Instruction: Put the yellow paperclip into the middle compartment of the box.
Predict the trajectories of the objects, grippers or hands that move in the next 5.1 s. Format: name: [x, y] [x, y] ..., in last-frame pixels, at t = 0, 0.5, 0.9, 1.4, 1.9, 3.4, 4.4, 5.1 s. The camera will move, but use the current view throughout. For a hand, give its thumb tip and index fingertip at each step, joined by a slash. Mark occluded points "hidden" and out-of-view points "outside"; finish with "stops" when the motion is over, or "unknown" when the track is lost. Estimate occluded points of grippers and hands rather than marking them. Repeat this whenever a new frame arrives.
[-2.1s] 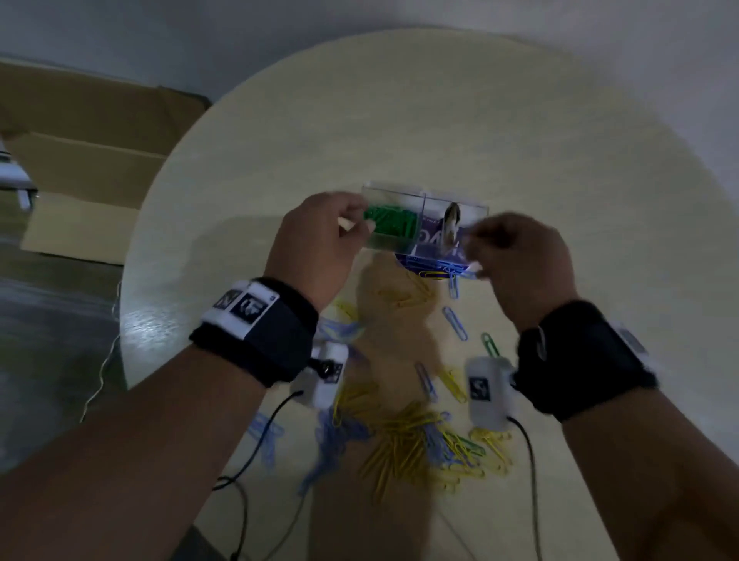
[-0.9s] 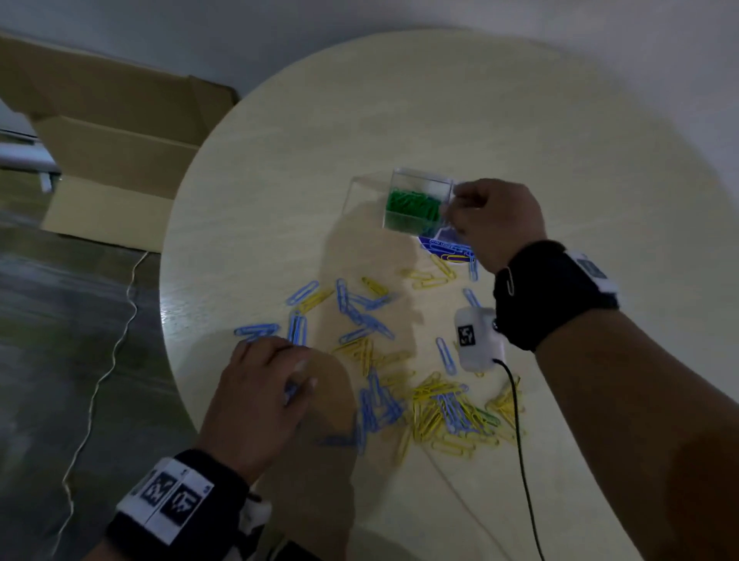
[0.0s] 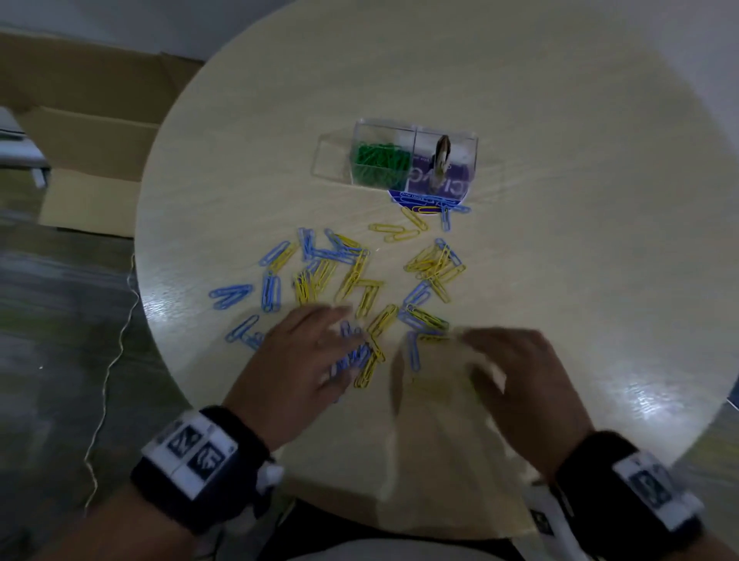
green paperclip: [427, 319] [427, 319] [427, 319] [426, 298] hidden hidden hidden hidden
yellow paperclips: [394, 231] [394, 231] [394, 231] [394, 231] [394, 231] [371, 245] [425, 141] hidden
yellow paperclips: [415, 219] [415, 219] [415, 219] [415, 219] [415, 219] [427, 209] [466, 158] hidden
left hand: [358, 374]/[367, 338] [384, 354]/[403, 331] [378, 305]/[383, 284] [360, 330]/[376, 316] [314, 292]/[325, 279] [377, 256]/[369, 238] [420, 144]/[418, 141] [357, 366]/[363, 325]
right hand: [473, 372]/[461, 341] [462, 359]/[448, 337] [466, 358]/[457, 327] [441, 316]/[445, 321] [416, 157]/[410, 155] [443, 230]/[442, 220] [468, 162]/[468, 157] [417, 356]/[423, 314]

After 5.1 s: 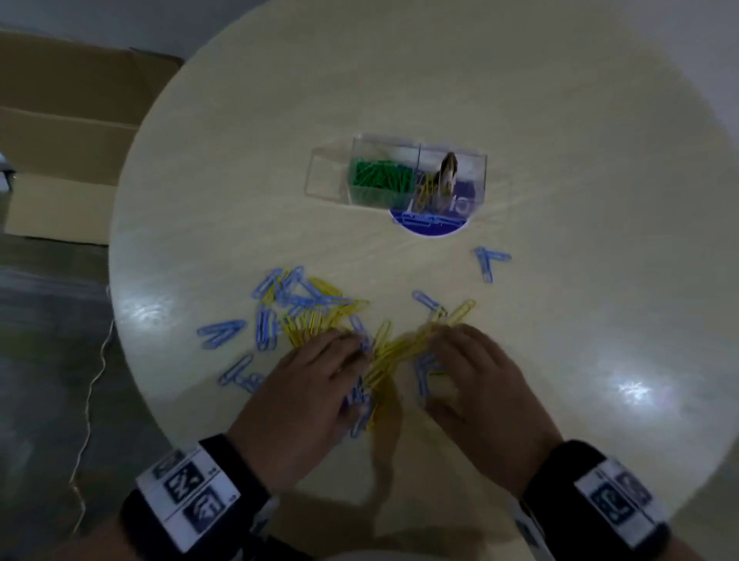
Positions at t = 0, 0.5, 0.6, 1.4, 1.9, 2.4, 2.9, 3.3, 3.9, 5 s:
yellow paperclips: hidden hidden hidden [367, 298] [380, 289] [381, 286] [381, 292] [401, 278] [488, 170] [425, 179]
yellow paperclips: hidden hidden hidden [272, 339] [274, 345] [260, 326] [313, 316] [335, 295] [430, 177] hidden
left hand: [364, 412]/[368, 363] [375, 388]/[384, 352] [346, 357]/[358, 340] [262, 302]/[263, 293] [270, 336]/[267, 331] [253, 343]/[247, 344] [302, 321]/[300, 317] [333, 299]/[321, 301] [430, 144]/[418, 139] [338, 258]/[344, 253]
right hand: [429, 400]/[432, 349] [422, 405]/[436, 355] [437, 379]/[443, 343] [380, 303]/[375, 295] [393, 288]/[384, 283] [394, 289]/[385, 283] [399, 290]/[385, 287] [413, 291]/[402, 280] [491, 190]/[495, 176] [433, 176]/[432, 186]

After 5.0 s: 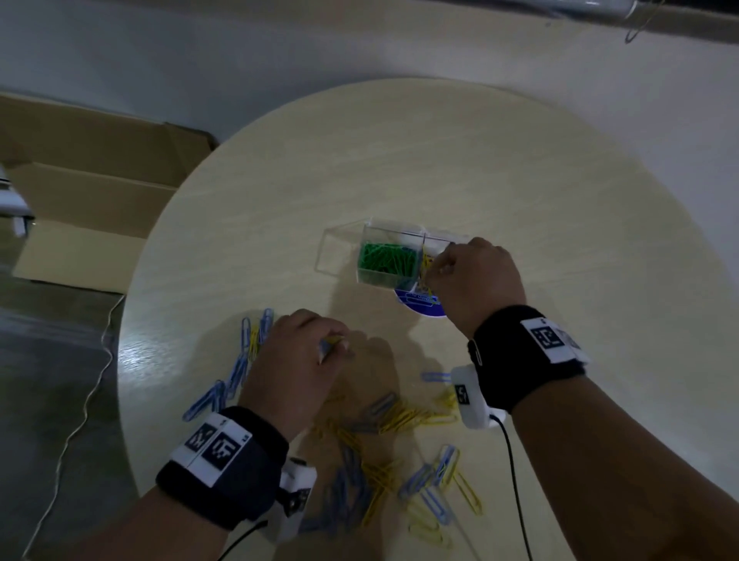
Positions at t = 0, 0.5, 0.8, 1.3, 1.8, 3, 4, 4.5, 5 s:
yellow paperclips: hidden hidden hidden hidden [331, 356] [394, 416] [393, 368] [435, 265] hidden
yellow paperclips: hidden hidden hidden hidden [439, 423] [450, 399] [462, 392] [484, 312] hidden
left hand: [344, 339]/[351, 333] [326, 342]/[333, 336] [324, 357]/[331, 349] [324, 365]/[326, 350] [330, 401]/[331, 395] [398, 423]/[391, 415] [397, 375]/[390, 377] [429, 240]/[429, 255] [348, 352]/[358, 343]
right hand: [436, 265]/[435, 272] [451, 240]/[447, 254] [435, 265]/[438, 276] [433, 423]/[419, 396] [447, 443]/[435, 395] [440, 419]/[457, 384] [472, 410]/[472, 403] [488, 329]/[492, 327] [483, 321]/[484, 311]

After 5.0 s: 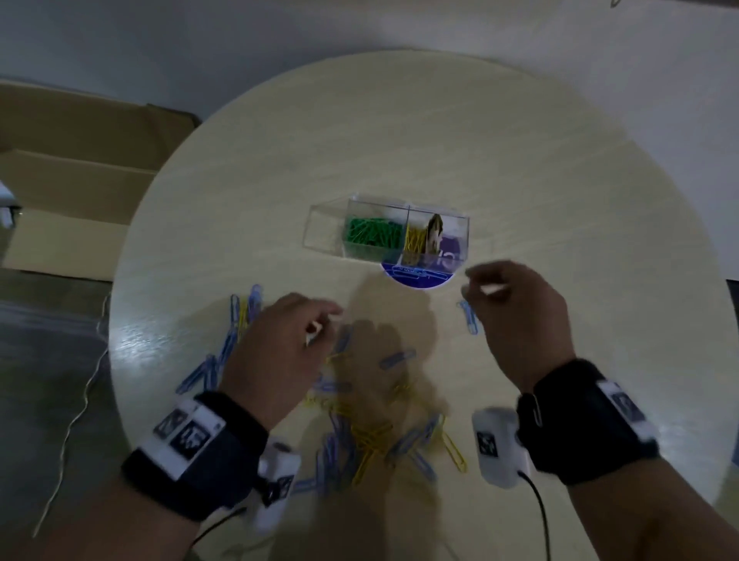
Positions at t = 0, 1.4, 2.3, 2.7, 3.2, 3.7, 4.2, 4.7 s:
yellow paperclips: [242, 312] [249, 310] [333, 361] [327, 371] [359, 323] [412, 236] hidden hidden
yellow paperclips: hidden [419, 348] [429, 352] [440, 342] [430, 341] [468, 268] hidden hidden
left hand: [333, 322]/[343, 313] [240, 316]/[241, 312] [325, 376]/[322, 369] [322, 376]/[326, 370] [360, 329]/[356, 329] [408, 213]/[403, 209] [316, 305]/[320, 295] [317, 438]/[326, 408]
right hand: [466, 288]/[466, 279] [430, 383]/[425, 365] [441, 373]/[440, 366] [457, 365]/[448, 353] [442, 347]/[444, 349] [472, 278]/[477, 281] [425, 251]/[439, 244] [412, 453]/[405, 424]

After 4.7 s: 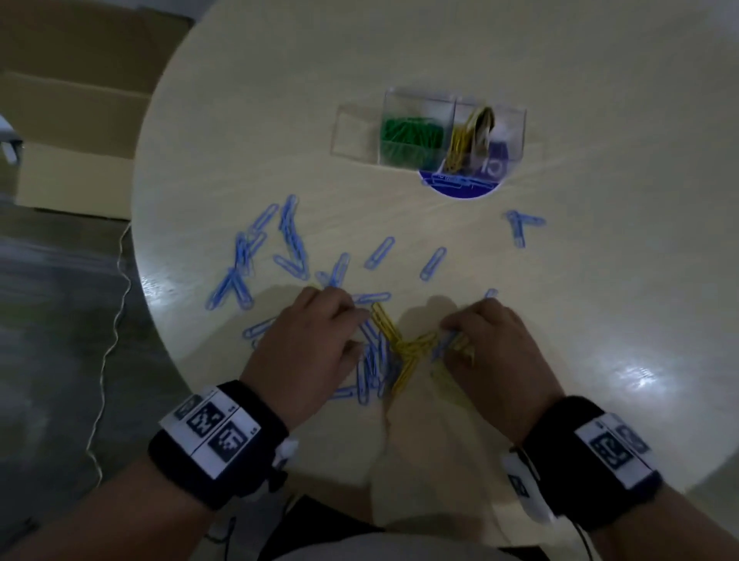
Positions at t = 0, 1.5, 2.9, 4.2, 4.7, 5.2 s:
yellow paperclips: [386, 325] [389, 337] [466, 128] hidden hidden hidden
yellow paperclips: [458, 344] [458, 302] [517, 145] hidden hidden hidden
yellow paperclips: hidden hidden hidden [310, 313] [367, 300] [372, 305]
blue paperclip: hidden [446, 322] hidden [439, 320] [455, 273] [438, 286]
left hand: [358, 348]/[365, 320] [373, 364]/[379, 345] [459, 91]/[443, 87] [295, 316]/[294, 316] [359, 306]/[365, 296] [363, 307]/[362, 303]
right hand: [454, 364]/[446, 336] [473, 317]/[470, 310] [526, 147]/[535, 155] [454, 324]/[448, 312] [463, 279]/[465, 283] [475, 309]/[467, 284]

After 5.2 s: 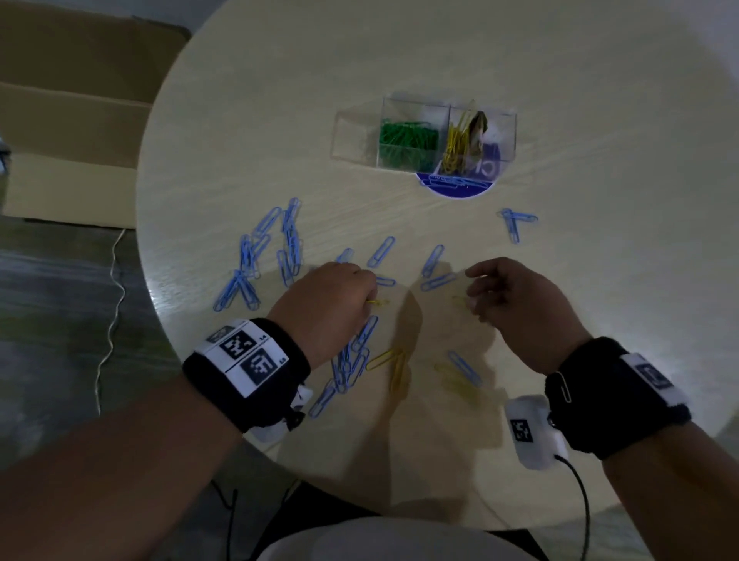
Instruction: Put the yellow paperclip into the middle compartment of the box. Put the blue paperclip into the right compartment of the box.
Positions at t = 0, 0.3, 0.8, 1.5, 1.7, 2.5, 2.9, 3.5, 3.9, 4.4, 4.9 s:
yellow paperclips: [376, 303] [387, 354] [391, 352] [415, 379] [421, 374] [389, 207] [467, 113] hidden hidden hidden hidden
yellow paperclips: [457, 383] [457, 383] [457, 383] [458, 393] [465, 399] [536, 288] [528, 185] hidden hidden hidden hidden
blue paperclips: [515, 221] [515, 221] [515, 221] [515, 221] [515, 221] [515, 221] [515, 221] [515, 221] [504, 245] [451, 270] [456, 273]
blue paperclip: [464, 368] [464, 368] [495, 322] [501, 327] [501, 327] [501, 327] [501, 327] [501, 327] [501, 327] [498, 323] [459, 318]
blue paperclips: hidden hidden [293, 360] [293, 360] [293, 360] hidden hidden hidden [294, 354] [352, 296] [355, 317]
left hand: [368, 306]/[367, 301] [379, 361]/[384, 354] [380, 370]/[378, 359] [404, 413]/[399, 401] [386, 398]/[392, 391] [398, 221]/[384, 233] [463, 122]/[449, 139] [365, 148]/[368, 149] [320, 386]/[281, 365] [357, 314]/[347, 308] [351, 338]/[349, 333]
right hand: [475, 304]/[467, 281] [484, 370]/[472, 355] [506, 334]/[506, 327] [467, 410]/[468, 403] [466, 413]/[473, 408] [541, 314]/[553, 310] [529, 199]/[540, 198] [512, 113]/[514, 113] [506, 270]/[512, 241] [487, 339]/[501, 302] [470, 290]/[465, 282]

